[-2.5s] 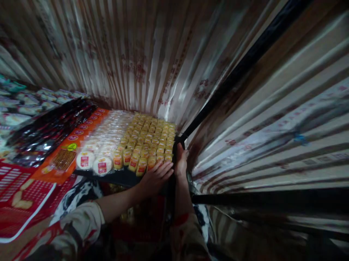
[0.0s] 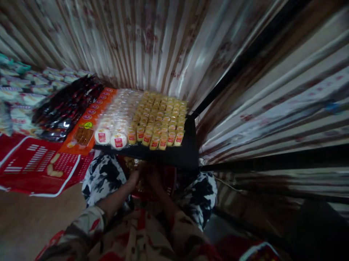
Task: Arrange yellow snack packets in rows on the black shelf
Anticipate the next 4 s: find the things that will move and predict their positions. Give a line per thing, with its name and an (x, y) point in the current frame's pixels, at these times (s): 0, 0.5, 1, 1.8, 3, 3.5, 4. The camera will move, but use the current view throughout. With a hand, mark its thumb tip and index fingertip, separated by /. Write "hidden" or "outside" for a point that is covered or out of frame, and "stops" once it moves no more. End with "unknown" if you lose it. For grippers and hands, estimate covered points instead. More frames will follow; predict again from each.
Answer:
yellow snack packet with red label: hidden (143, 176) (151, 176) (135, 143) (136, 140) (138, 137) (139, 137)
right hand: (148, 170)/(147, 166) (149, 182)/(146, 178) (151, 180)/(150, 174) (140, 147)/(141, 141) (144, 152)/(144, 141) (145, 150)/(145, 140) (145, 149)/(146, 139)

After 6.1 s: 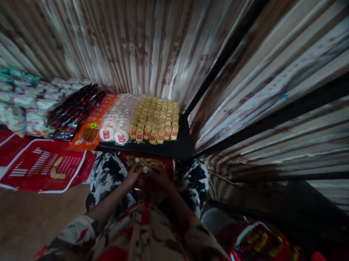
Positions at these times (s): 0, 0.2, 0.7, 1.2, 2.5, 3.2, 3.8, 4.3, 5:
yellow snack packet with red label: (146, 169) (146, 167) (146, 165) (149, 162) (146, 136) stops
left hand: (144, 169)/(142, 165) (145, 167)/(144, 166) (143, 163)/(143, 157) (146, 166)/(146, 158) (144, 153)/(147, 142) (145, 154)/(149, 143) (144, 154)/(148, 143) (137, 140)/(136, 132) (139, 139)/(140, 132)
right hand: (151, 171)/(148, 167) (151, 170)/(148, 165) (153, 166)/(152, 160) (156, 162)/(156, 157) (150, 139)/(150, 131) (157, 145)/(154, 137) (154, 148)/(150, 137) stops

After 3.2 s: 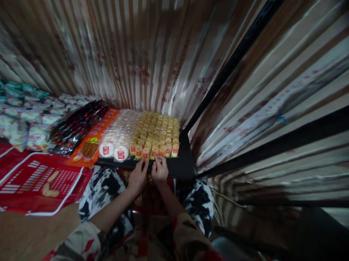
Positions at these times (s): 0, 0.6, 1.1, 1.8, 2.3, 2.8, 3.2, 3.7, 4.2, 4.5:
left hand: (144, 172)/(149, 160) (143, 173)/(148, 161) (136, 158)/(136, 149) (139, 156)/(140, 149) (138, 156)/(139, 149) (143, 162)/(148, 153) (143, 163)/(149, 154) (149, 165)/(155, 157) (148, 165)/(155, 157) (149, 167)/(157, 160)
right hand: (156, 163)/(154, 154) (154, 166)/(150, 154) (154, 166)/(150, 153) (153, 165)/(150, 154) (153, 165)/(150, 154) (156, 165)/(156, 153) (156, 165)/(154, 151) (162, 164)/(161, 154) (162, 161)/(162, 149) (163, 161)/(162, 150)

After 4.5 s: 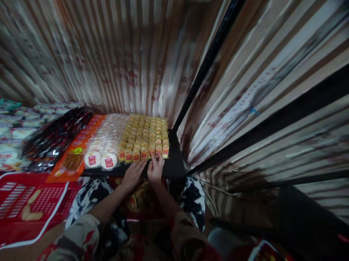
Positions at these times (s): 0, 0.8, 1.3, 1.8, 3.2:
left hand: (139, 171)/(147, 162) (156, 167)/(160, 159) (156, 167)/(160, 158) (152, 181)/(157, 175) unknown
right hand: (153, 163)/(151, 152) (164, 151)/(168, 145) (164, 147)/(167, 143) (165, 166)/(165, 158) (150, 190)/(146, 188)

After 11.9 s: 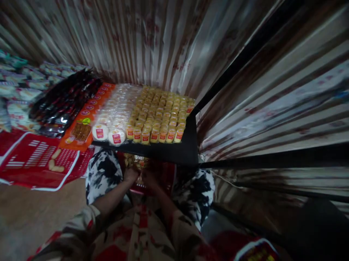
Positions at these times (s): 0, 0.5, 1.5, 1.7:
yellow snack packet with red label: hidden hidden (168, 155) (185, 142)
right hand: (141, 175)/(140, 176) (136, 176)/(136, 176) (170, 165)/(171, 156) (185, 152)/(189, 142)

